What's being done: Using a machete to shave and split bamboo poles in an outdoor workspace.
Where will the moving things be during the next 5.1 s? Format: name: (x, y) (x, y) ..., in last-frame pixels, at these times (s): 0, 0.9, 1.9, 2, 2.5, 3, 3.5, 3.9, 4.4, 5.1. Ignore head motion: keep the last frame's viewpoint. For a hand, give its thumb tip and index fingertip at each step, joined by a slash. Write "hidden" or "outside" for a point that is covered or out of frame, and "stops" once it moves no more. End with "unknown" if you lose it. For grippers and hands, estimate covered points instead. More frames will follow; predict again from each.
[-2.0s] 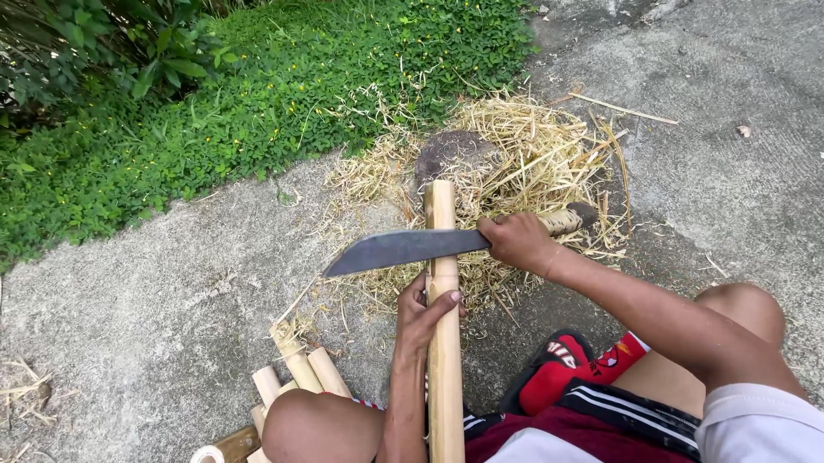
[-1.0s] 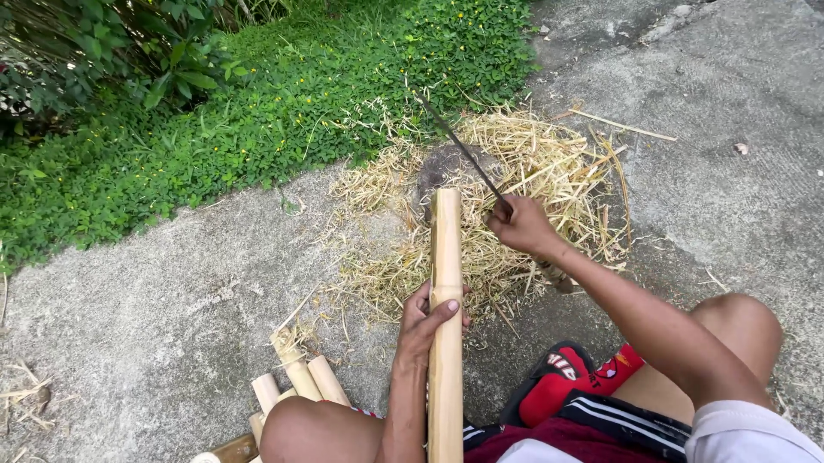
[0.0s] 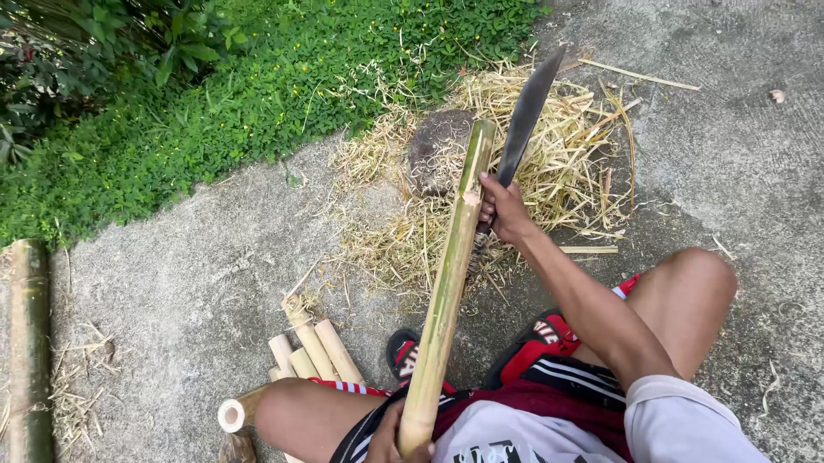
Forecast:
machete with dark blade: (515, 144) (453, 265) (336, 237) (332, 237) (346, 235) (358, 229) (346, 232) (387, 210) (392, 211) (406, 206)
partly shaved bamboo pole: (448, 286) (323, 237) (363, 235) (365, 233) (357, 240) (358, 241) (351, 239) (347, 236) (340, 242) (331, 243)
left hand: (430, 440)/(415, 391) (251, 303)/(230, 282) (296, 277)/(247, 262) (300, 275)/(251, 269) (280, 277)/(245, 285) (267, 274)/(232, 284) (256, 268)/(218, 278) (240, 267)/(202, 283) (228, 275)/(189, 294) (204, 270)/(171, 288)
right hand: (481, 177)/(486, 189) (470, 319)/(460, 306) (417, 297)/(410, 267) (418, 300)/(410, 269) (418, 291)/(410, 267) (419, 276)/(416, 264) (422, 275)/(415, 261) (431, 256)/(431, 253) (443, 251)/(440, 250) (450, 245)/(447, 244)

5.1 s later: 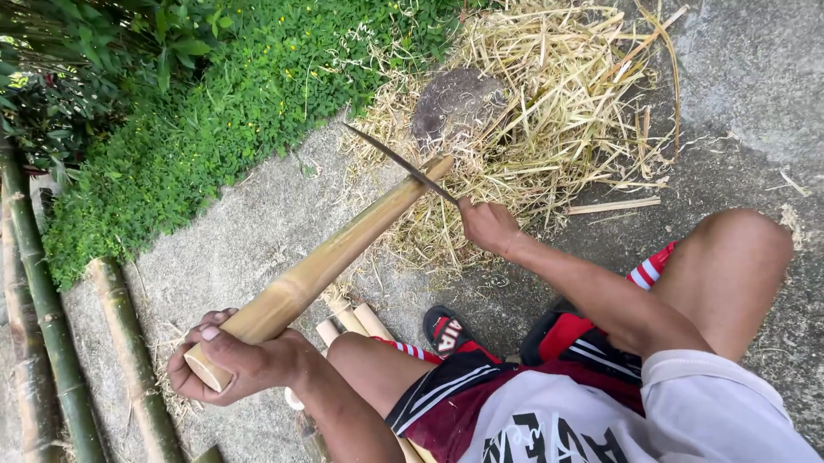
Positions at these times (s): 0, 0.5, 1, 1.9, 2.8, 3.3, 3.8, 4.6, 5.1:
machete with dark blade: (420, 176) (419, 183) (442, 186) (347, 218) (326, 244) (312, 256) (343, 234) (375, 211) (382, 200)
left hand: (201, 330)/(180, 348) (207, 325)/(181, 347) (220, 321)/(191, 343) (222, 324)/(192, 344) (224, 314)/(190, 336) (219, 311)/(190, 333) (215, 317)/(185, 344) (211, 327)/(182, 355) (203, 324)/(173, 353)
right hand: (474, 210)/(472, 208) (481, 217)/(478, 219) (477, 221)/(472, 212) (427, 257)/(417, 242) (417, 263)/(409, 254) (414, 271)/(403, 254) (427, 259)/(419, 245) (444, 239)/(440, 236) (451, 232)/(448, 229)

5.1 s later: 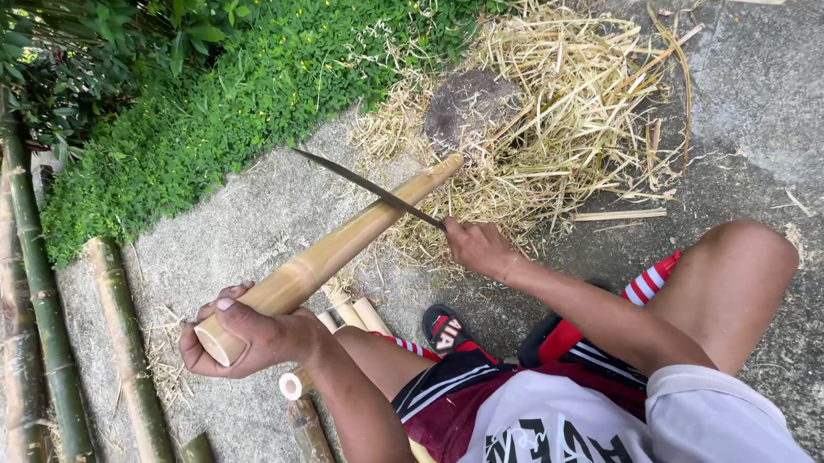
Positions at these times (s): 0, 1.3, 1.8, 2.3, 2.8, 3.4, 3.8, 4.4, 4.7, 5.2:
machete with dark blade: (393, 199) (403, 188) (400, 209) (397, 186) (442, 175) (416, 183) (424, 179) (475, 172) (454, 168) (451, 169)
partly shaved bamboo pole: (332, 252) (333, 260) (330, 263) (328, 253) (327, 252) (324, 259) (318, 260) stops
left hand: (219, 306)/(187, 334) (228, 309)/(198, 333) (228, 297)/(196, 323) (215, 299)/(186, 323) (214, 304)/(184, 328) (213, 309)/(183, 332) (200, 311)/(171, 337) stops
right hand: (459, 234)/(456, 230) (458, 229)/(457, 231) (455, 240)/(449, 233) (460, 227)/(447, 214) (473, 219)/(465, 214) (479, 214)/(469, 209) (483, 213)/(476, 210) (507, 210)/(498, 199) (493, 209)/(487, 202) (495, 202)/(491, 201)

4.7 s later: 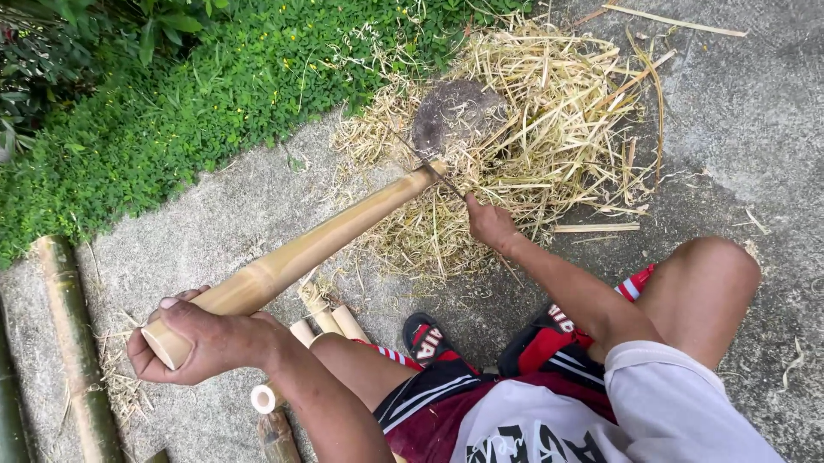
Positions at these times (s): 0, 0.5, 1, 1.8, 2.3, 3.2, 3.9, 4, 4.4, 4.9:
machete with dark blade: (438, 175) (435, 176) (467, 190) (338, 260) (340, 256) (348, 235) (395, 198) (367, 224) (377, 219) (389, 211)
partly shaved bamboo pole: (299, 255) (298, 259) (305, 259) (348, 265) (344, 257) (334, 259) (330, 260) (333, 263) (326, 270) (322, 267)
left hand: (162, 308)/(134, 332) (168, 307)/(139, 333) (182, 302)/(153, 329) (283, 310)/(233, 327) (270, 310)/(222, 329) (250, 315)/(196, 340) (245, 316)/(191, 342) (241, 315)/(188, 342) (234, 322)/(185, 346) (222, 320)/(172, 347)
right hand: (474, 217)/(468, 210) (476, 211)/(472, 209) (479, 232)/(476, 231) (424, 298)/(423, 280) (419, 286)/(426, 283) (427, 264)/(431, 263) (447, 241)/(450, 243) (437, 252)/(440, 253) (439, 246)/(445, 249) (448, 238)/(451, 239)

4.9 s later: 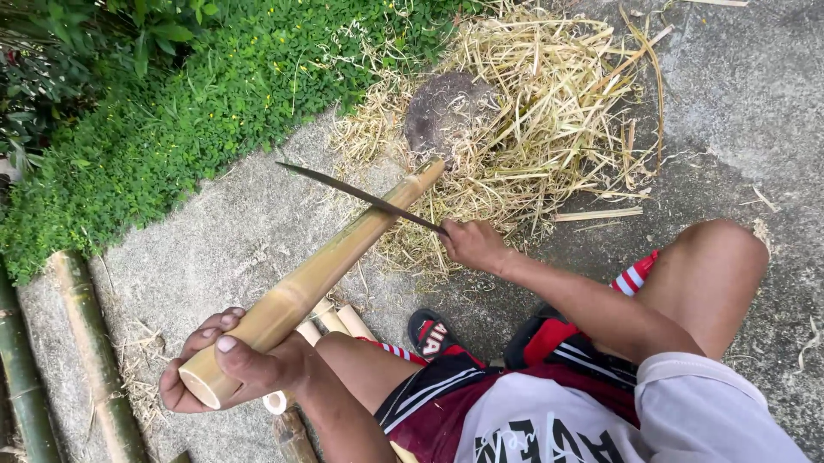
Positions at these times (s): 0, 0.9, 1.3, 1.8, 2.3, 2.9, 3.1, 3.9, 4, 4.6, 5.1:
machete with dark blade: (386, 207) (445, 178) (476, 189) (341, 274) (348, 259) (385, 203) (369, 225) (426, 199) (395, 202) (458, 185) (463, 198)
partly shaved bamboo pole: (315, 277) (308, 284) (313, 286) (333, 282) (330, 284) (324, 265) (323, 271) (319, 270) (315, 269) (319, 276) (312, 279)
left hand: (217, 340)/(170, 369) (219, 340)/(174, 370) (247, 342)/(199, 355) (284, 332)/(233, 349) (276, 338)/(218, 356) (255, 330)/(202, 351) (257, 328)/(202, 351) (244, 335)/(188, 364) (242, 333)/(192, 361) (238, 339)/(180, 367) (234, 334)/(179, 361)
right hand: (447, 230)/(451, 230) (484, 218)/(486, 222) (496, 234)/(495, 231) (427, 302)/(428, 288) (431, 286)/(436, 281) (441, 257)/(444, 256) (438, 257)/(441, 258) (463, 231)/(466, 239) (457, 236)/(460, 242) (482, 218)/(481, 227) (489, 227)/(490, 234)

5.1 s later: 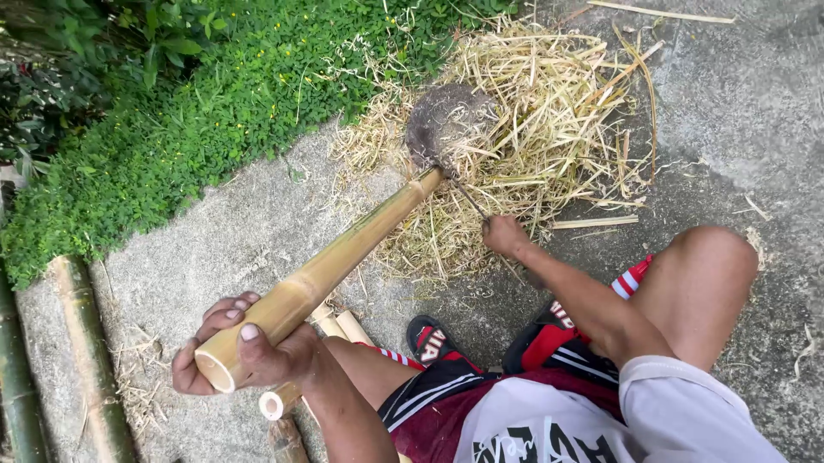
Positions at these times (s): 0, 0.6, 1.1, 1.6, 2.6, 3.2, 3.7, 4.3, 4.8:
machete with dark blade: (466, 195) (395, 197) (397, 191) (393, 207) (393, 185) (409, 201) (461, 176) (490, 225) (366, 255)
partly shaved bamboo pole: (321, 274) (323, 268) (318, 262) (317, 273) (308, 263) (310, 281) (301, 281) (284, 308) (324, 295)
left hand: (244, 328)/(190, 355) (251, 331)/(195, 359) (235, 326)/(186, 354) (236, 333)/(186, 363) (223, 331)/(172, 363) (221, 338)/(177, 371) (223, 340)/(178, 370) (237, 356)/(185, 353) (264, 339)/(225, 355)
right hand: (492, 224)/(494, 231) (447, 242)/(451, 246) (457, 243)/(457, 246) (456, 240)/(457, 245) (452, 231)/(453, 234) (467, 230)/(467, 232) (481, 212)/(488, 221) (499, 283)/(494, 258) (440, 314)/(451, 300)

